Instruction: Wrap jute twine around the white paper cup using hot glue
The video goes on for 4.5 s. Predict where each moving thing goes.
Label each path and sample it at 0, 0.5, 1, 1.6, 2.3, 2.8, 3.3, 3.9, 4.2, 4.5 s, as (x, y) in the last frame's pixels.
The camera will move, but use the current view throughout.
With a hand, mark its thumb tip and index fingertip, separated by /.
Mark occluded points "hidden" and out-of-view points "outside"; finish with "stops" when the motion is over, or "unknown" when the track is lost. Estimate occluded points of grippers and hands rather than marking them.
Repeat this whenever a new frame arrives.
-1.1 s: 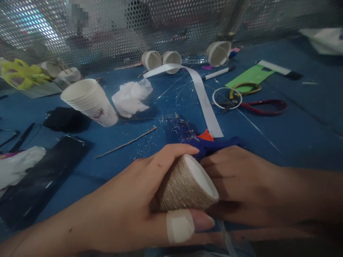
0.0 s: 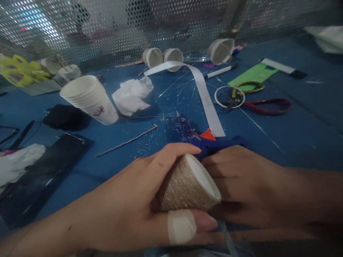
twine-wrapped paper cup: (188, 186) (184, 180) (180, 177) (176, 175) (175, 173) (175, 172) (181, 181) (185, 183) stops
left hand: (202, 222)/(204, 156) (200, 207)/(195, 149) (213, 191)/(191, 144) (200, 164)/(181, 137) (189, 155)/(175, 131) (192, 154)/(176, 131) (208, 175)/(186, 139) (216, 206)/(199, 147) (215, 207)/(201, 149) (217, 202)/(198, 148)
right hand: (198, 205)/(197, 207) (195, 202)/(196, 203) (194, 194)/(200, 201) (191, 192)/(191, 196) (195, 189)/(192, 199) (194, 190)/(192, 199) (194, 197)/(192, 201) (194, 201)/(194, 207) (196, 201)/(197, 206) (196, 199)/(201, 209)

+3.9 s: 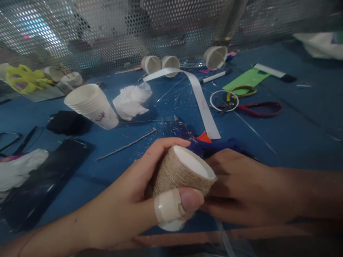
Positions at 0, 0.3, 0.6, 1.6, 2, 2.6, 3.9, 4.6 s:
twine-wrapped paper cup: (182, 183) (183, 183) (183, 183) (186, 186) (188, 187) (189, 187) (194, 191) (192, 190)
left hand: (208, 202)/(194, 149) (207, 202)/(195, 151) (209, 198)/(193, 150) (203, 221)/(203, 158) (204, 224)/(199, 155) (206, 227)/(200, 154) (210, 236)/(203, 154) (206, 232)/(202, 152)
right hand: (191, 200)/(192, 206) (193, 200)/(195, 206) (193, 199)/(198, 208) (194, 214)/(202, 210) (196, 211)/(216, 216) (196, 208)/(209, 215) (198, 204)/(210, 210) (196, 207)/(214, 213)

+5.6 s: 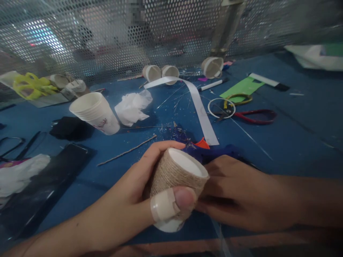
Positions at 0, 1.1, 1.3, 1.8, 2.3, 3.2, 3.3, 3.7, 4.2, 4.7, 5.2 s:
twine-wrapped paper cup: (177, 188) (177, 189) (177, 189) (178, 189) (179, 189) (181, 185) (181, 185) (175, 184) (166, 171) (162, 166) (165, 173)
long jute twine strand: hidden hidden hidden hidden hidden hidden hidden hidden (226, 218) (196, 178) (200, 191)
left hand: (190, 190)/(187, 151) (207, 191)/(185, 152) (198, 189)/(185, 152) (203, 200)/(188, 155) (203, 203)/(187, 156) (201, 203)/(191, 157) (204, 203)/(193, 157) (197, 189)/(183, 148) (173, 142)/(169, 135) (169, 137)/(160, 131) (181, 145)/(165, 136)
right hand: (190, 202)/(186, 205) (191, 203)/(188, 207) (190, 203)/(186, 207) (191, 207)/(187, 210) (190, 206)/(194, 215) (192, 207)/(197, 214) (192, 206)/(197, 215) (191, 199)/(184, 202) (192, 189)/(202, 196) (205, 177)/(208, 190) (208, 183)/(209, 198)

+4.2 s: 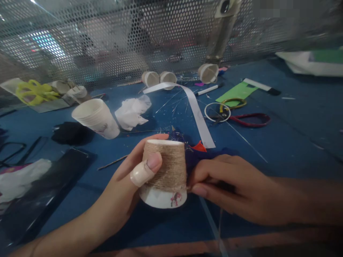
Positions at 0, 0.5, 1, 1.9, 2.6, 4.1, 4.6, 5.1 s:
twine-wrapped paper cup: (165, 173) (161, 169) (163, 176) (149, 161) (142, 148) (149, 155) stops
blue hot glue gun: (194, 156) (194, 156) (194, 156) (194, 156) (201, 132) (241, 178) (245, 182) (243, 183)
long jute twine strand: (221, 218) (193, 181) (195, 192) (177, 199) (174, 190) (170, 201) (173, 201) (173, 199)
left hand: (170, 146)/(167, 140) (167, 142)/(158, 136) (176, 149)/(163, 140) (149, 133)/(153, 131) (129, 127)/(142, 123) (142, 135)/(144, 126) (150, 134)/(147, 126) (154, 135)/(147, 125)
right hand: (189, 190)/(199, 198) (201, 179)/(204, 191) (203, 184)/(204, 199) (212, 131)/(204, 129) (216, 139)/(209, 133) (221, 166)/(236, 173) (219, 161)/(227, 166) unknown

